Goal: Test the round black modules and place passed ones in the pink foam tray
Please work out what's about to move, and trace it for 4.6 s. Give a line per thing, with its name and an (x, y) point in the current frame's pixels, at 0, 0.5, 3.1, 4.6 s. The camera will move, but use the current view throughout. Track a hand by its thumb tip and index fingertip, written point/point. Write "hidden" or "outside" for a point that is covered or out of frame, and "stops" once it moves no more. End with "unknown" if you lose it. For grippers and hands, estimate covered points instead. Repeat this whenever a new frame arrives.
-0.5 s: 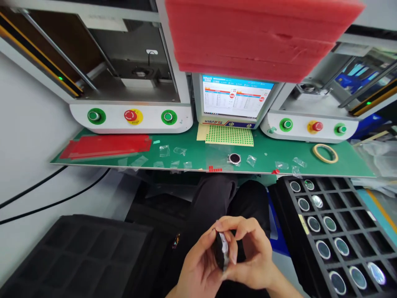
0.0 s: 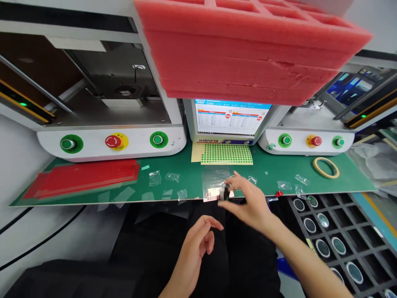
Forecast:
round black module: (226, 193) (211, 167) (211, 164) (123, 98)
round black module: (236, 176) (236, 176) (236, 176) (240, 169)
round black module: (126, 92) (126, 92) (149, 157) (181, 172)
round black module: hidden hidden (342, 131) (275, 165)
left hand: (214, 220)/(219, 228) (182, 214)/(187, 220) (152, 153)/(151, 147) (134, 106)/(120, 95)
right hand: (218, 203)/(227, 194) (217, 174)/(216, 161) (321, 146)/(328, 136) (240, 170)/(232, 161)

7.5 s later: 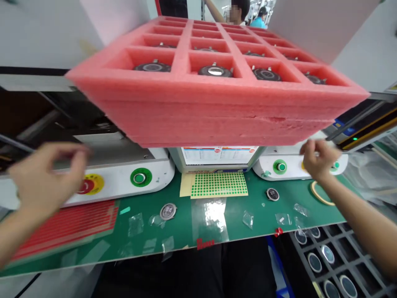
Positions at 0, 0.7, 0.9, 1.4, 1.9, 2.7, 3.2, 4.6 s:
round black module: (168, 212) (169, 211) (168, 210) (182, 221) outside hidden hidden outside
left hand: (99, 167)/(103, 166) (162, 220)/(170, 210) (167, 221)/(173, 209) (172, 238)/(185, 219) unknown
right hand: (288, 151)/(285, 161) (221, 182)/(224, 177) (221, 182)/(223, 175) (213, 195)/(217, 188) unknown

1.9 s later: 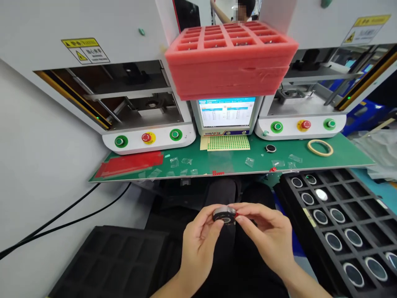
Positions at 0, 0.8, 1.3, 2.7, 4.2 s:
round black module: (224, 215) (232, 242) (234, 233) (210, 198) (214, 218)
round black module: (270, 148) (270, 148) (270, 148) (270, 148) (261, 166)
left hand: (222, 216)/(227, 210) (224, 245)/(237, 232) (227, 237)/(238, 224) (207, 200)/(208, 194) (220, 221)/(223, 215)
right hand: (235, 215)/(234, 213) (244, 241)/(246, 242) (245, 233)/(245, 228) (270, 169)/(268, 169) (259, 167)/(263, 159)

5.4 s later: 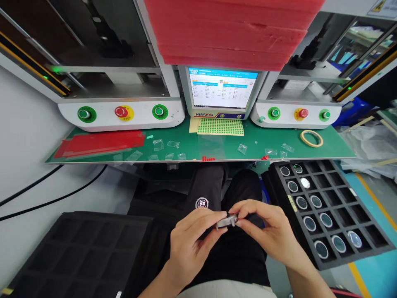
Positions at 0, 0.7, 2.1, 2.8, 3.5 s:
round black module: (202, 204) (202, 204) (202, 204) (202, 204) (194, 198)
round black module: (226, 222) (229, 226) (193, 197) (191, 197) (175, 191)
left hand: (222, 226)/(228, 217) (220, 227)/(229, 222) (192, 202)/(191, 195) (189, 201)/(189, 195) (171, 185)/(174, 186)
right hand: (237, 221)/(237, 222) (238, 224)/(239, 227) (263, 156)/(260, 158) (262, 156)/(260, 155) (202, 207)/(197, 191)

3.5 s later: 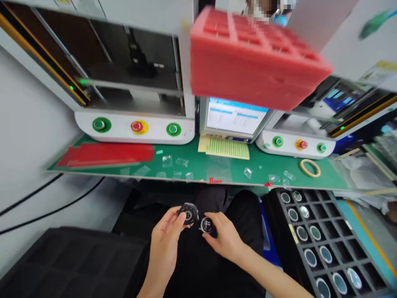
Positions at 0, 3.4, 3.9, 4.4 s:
right hand: (208, 232)/(205, 214) (253, 19)/(258, 20) (255, 41)/(257, 43) (240, 208)/(241, 203)

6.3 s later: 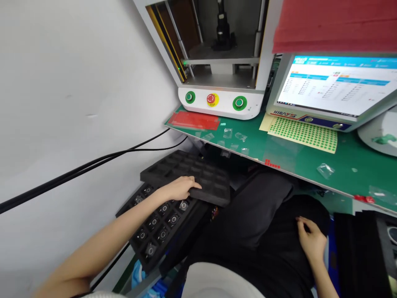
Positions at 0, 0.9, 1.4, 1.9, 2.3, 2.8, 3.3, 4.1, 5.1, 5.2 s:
black foam tray filled with modules: (155, 222) (155, 222) (155, 222) (150, 209) (150, 215) (157, 212) (154, 208) (158, 204) (162, 192) (162, 192)
left hand: (188, 193)/(203, 190) (195, 183)/(194, 180) (163, 209)/(160, 208) (175, 217)/(174, 213) (186, 215)/(184, 214) (175, 215)/(167, 219) (163, 212)/(159, 215) (181, 194)/(172, 185) (177, 193)/(170, 185) (177, 193)/(170, 185)
right hand: (300, 219)/(297, 220) (300, 219)/(299, 220) (301, 220)/(300, 220) (298, 216)/(299, 217) (297, 215)/(299, 212) (299, 217)/(300, 217) (302, 220)/(299, 220) (302, 220)/(301, 221) (294, 212)/(297, 209) (295, 213)/(298, 210)

